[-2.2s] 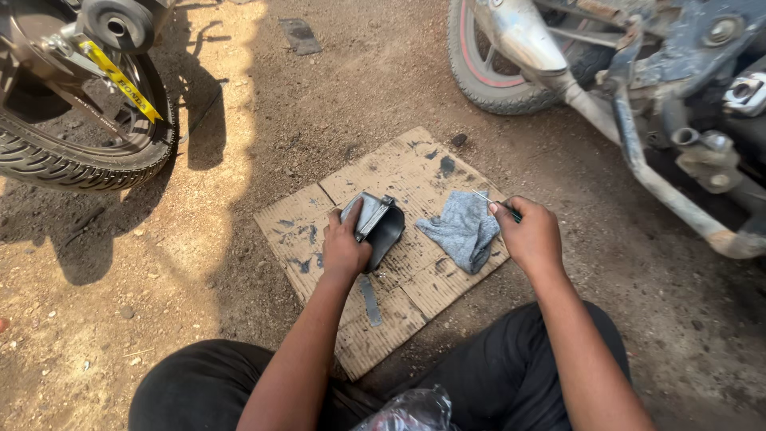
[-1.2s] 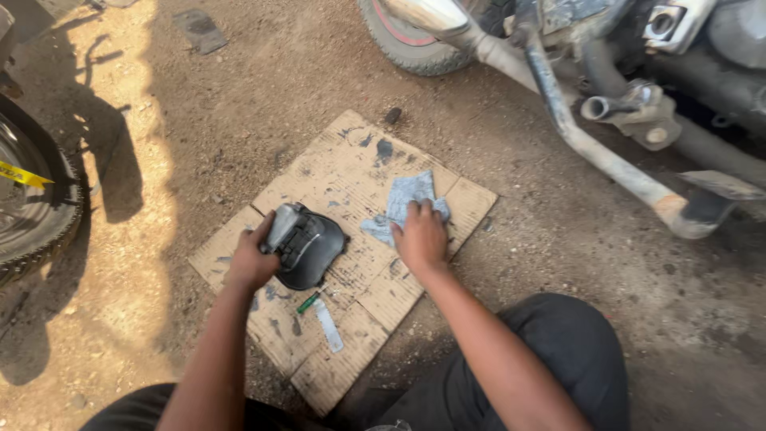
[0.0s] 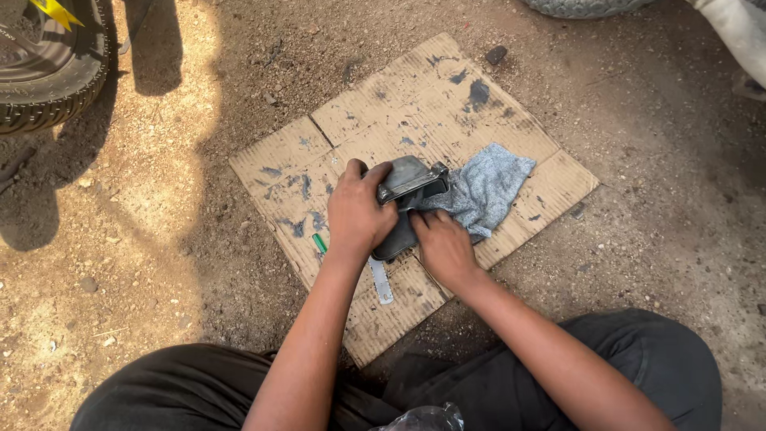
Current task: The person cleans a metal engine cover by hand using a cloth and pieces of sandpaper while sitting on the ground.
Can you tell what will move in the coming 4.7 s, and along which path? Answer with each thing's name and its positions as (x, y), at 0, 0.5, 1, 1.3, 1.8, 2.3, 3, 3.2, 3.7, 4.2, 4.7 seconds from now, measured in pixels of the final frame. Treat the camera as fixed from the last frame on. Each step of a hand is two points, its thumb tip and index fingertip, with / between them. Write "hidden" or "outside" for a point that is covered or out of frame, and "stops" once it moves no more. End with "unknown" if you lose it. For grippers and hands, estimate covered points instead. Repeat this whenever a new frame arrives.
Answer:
metal engine cover: (407, 201) (411, 202) (406, 199) (410, 197) (406, 199) (405, 206) (407, 208) (405, 204) (397, 200) (397, 191) (333, 165)
grey-blue cloth: (482, 192) (486, 197) (484, 194) (480, 191) (479, 193) (482, 201) (513, 174) (495, 180) (477, 198) stops
small green screwdriver: (320, 243) (320, 243) (320, 243) (320, 243) (320, 243) (320, 243) (320, 243) (320, 243) (320, 243) (320, 243) (338, 256)
flat metal blade: (381, 281) (381, 281) (381, 281) (381, 281) (381, 281) (381, 281) (381, 281) (381, 281) (381, 281) (402, 266) (408, 269)
left hand: (386, 204)/(386, 165) (387, 205)/(392, 163) (380, 205)/(385, 162) (385, 205)/(383, 163) (384, 205)/(379, 167) (374, 200)/(370, 165) (371, 197)/(360, 171) (362, 193)/(351, 173) (363, 194)/(350, 167) (370, 196)/(356, 160) (300, 178)/(279, 146)
right hand: (425, 237)/(415, 217) (434, 255)/(414, 210) (432, 270)/(411, 224) (435, 260)/(406, 229) (431, 253)/(410, 219) (464, 233)/(471, 216) (527, 188)/(533, 175) (507, 201)/(524, 179) (417, 270)/(429, 272) (420, 278)/(440, 269) (364, 282)/(334, 271)

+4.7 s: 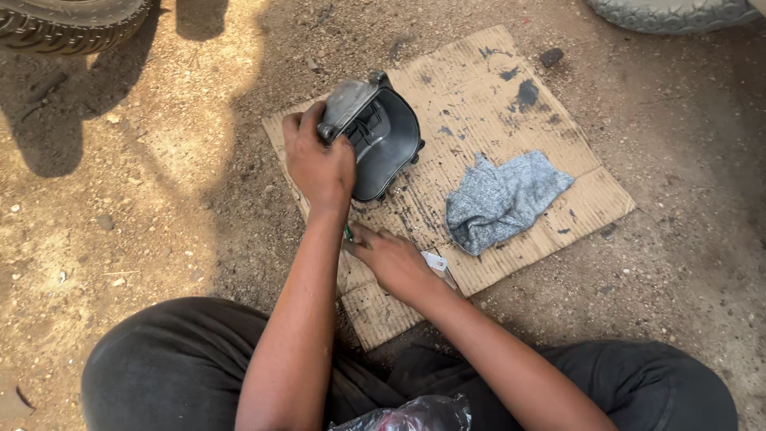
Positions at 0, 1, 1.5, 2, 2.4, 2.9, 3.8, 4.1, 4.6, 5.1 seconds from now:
metal engine cover: (373, 136) (458, 183) (450, 188) (443, 180) stops
small green screwdriver: (348, 232) (453, 226) (483, 213) (547, 186) (448, 225) hidden hidden hidden (464, 207) (449, 214)
left hand: (339, 144)/(323, 109) (434, 186)/(424, 136) (422, 185)/(417, 116) (418, 180)/(423, 134) (446, 175)/(428, 136) (444, 168)/(430, 136) stops
right hand: (381, 260)/(353, 244) (458, 225)/(468, 230) (481, 218)/(480, 231) (542, 190)/(537, 201) (454, 228)/(462, 236) (442, 227)/(464, 243) (456, 223)/(473, 245) (467, 226)/(483, 246) (461, 211)/(473, 229) (450, 218)/(463, 236)

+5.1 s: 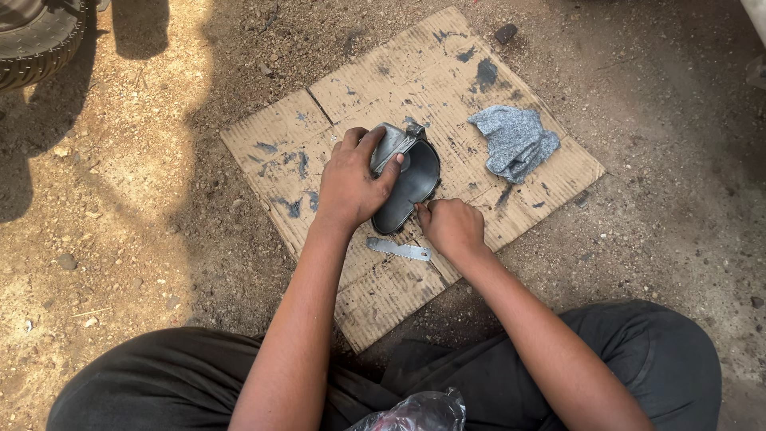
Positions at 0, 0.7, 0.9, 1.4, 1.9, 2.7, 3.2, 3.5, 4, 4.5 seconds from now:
small green screwdriver: (416, 206) (409, 220) (420, 203) (422, 206) (404, 221) (407, 220) (409, 220) (404, 229) (418, 205) hidden
right hand: (419, 209)/(434, 224) (410, 223)/(437, 243) (419, 208)/(441, 228) (419, 210)/(441, 234) (409, 222)/(434, 235) (411, 225)/(436, 239) (412, 221)/(436, 242) (407, 228)/(434, 249) (420, 211)/(442, 229) (431, 220)/(453, 236)

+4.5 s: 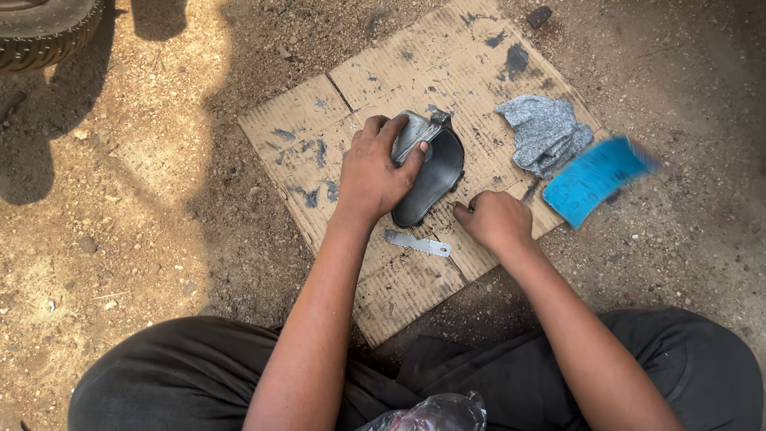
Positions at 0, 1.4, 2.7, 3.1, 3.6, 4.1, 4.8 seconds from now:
metal engine cover: (427, 166) (433, 154) (415, 176) stops
grey-blue cloth: (543, 133) (543, 133) (379, 263) (364, 240) (665, 379) (604, 348) hidden
large maroon, blue-backed sandpaper sheet: (595, 178) (628, 101) (409, 28) outside (283, 12) (308, 53) (440, 139)
left hand: (421, 148)/(400, 118) (421, 120)/(402, 88) (349, 55)/(356, 56) (186, 43)/(194, 31) (212, 39)/(220, 33) (238, 52)/(250, 45) (396, 115)/(398, 104)
right hand: (452, 213)/(474, 230) (654, 152)/(645, 137) (403, 297)/(396, 245) (385, 279)/(378, 263) (740, 360)/(699, 321) (641, 375)/(612, 345) (543, 194)/(564, 114)

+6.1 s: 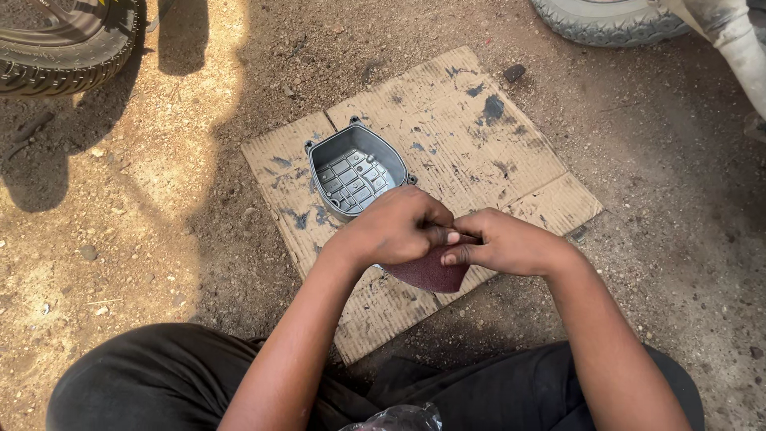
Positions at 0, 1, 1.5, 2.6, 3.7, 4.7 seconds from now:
large maroon, blue-backed sandpaper sheet: (433, 268) (416, 250) (429, 262) (401, 248) (336, 249) (419, 259)
left hand: (451, 238)/(438, 238) (446, 210)/(430, 228) (444, 223)/(429, 232) (445, 215)/(421, 229) (437, 312)/(411, 301) (425, 280)/(404, 274)
right hand: (443, 262)/(445, 255) (440, 225)/(453, 222) (443, 260)/(446, 247) (453, 235)/(451, 230) (463, 306)/(465, 298) (452, 274)/(444, 265)

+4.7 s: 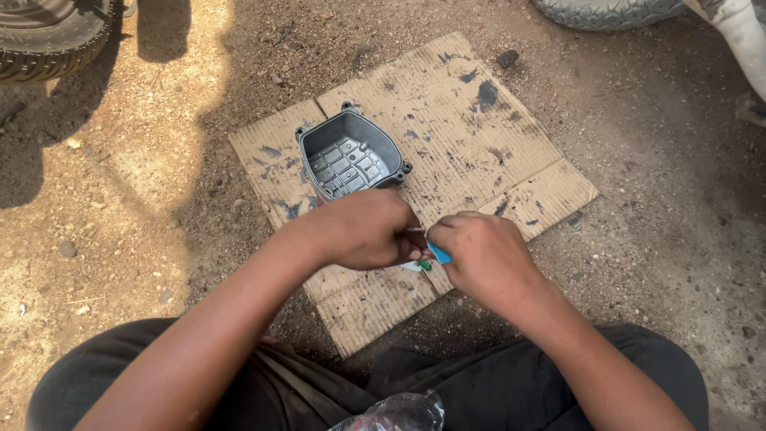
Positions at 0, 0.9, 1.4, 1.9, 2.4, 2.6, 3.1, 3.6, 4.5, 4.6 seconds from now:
metal engine cover: (349, 156) (349, 156) (349, 156) (349, 156) (349, 156) (349, 156) (349, 156) (349, 156) (340, 186) (340, 182)
large maroon, blue-backed sandpaper sheet: (414, 239) (366, 247) (351, 191) (312, 115) (445, 234) (508, 263) (522, 337) (538, 338) (491, 360) (491, 360)
small maroon sandpaper piece: hidden (454, 271) (470, 253) (503, 194) (528, 188) (566, 180) (642, 174) (513, 193) (496, 212) (495, 212)
left hand: (421, 259)/(400, 254) (418, 243)/(423, 243) (367, 171)/(368, 148) (314, 66)/(316, 78) (422, 191)/(439, 188) (469, 241)/(477, 223) (497, 335)/(488, 311) (485, 365)/(501, 344) (310, 173)/(281, 175) (310, 172)/(289, 175)
right hand: (448, 254)/(439, 244) (433, 244)/(444, 231) (455, 242)/(468, 226) (521, 175)/(490, 175) (554, 174)/(520, 168) (603, 170)/(575, 165) (701, 160)/(671, 157) (543, 174)/(524, 178) (513, 195)/(502, 200) (512, 196)/(499, 201)

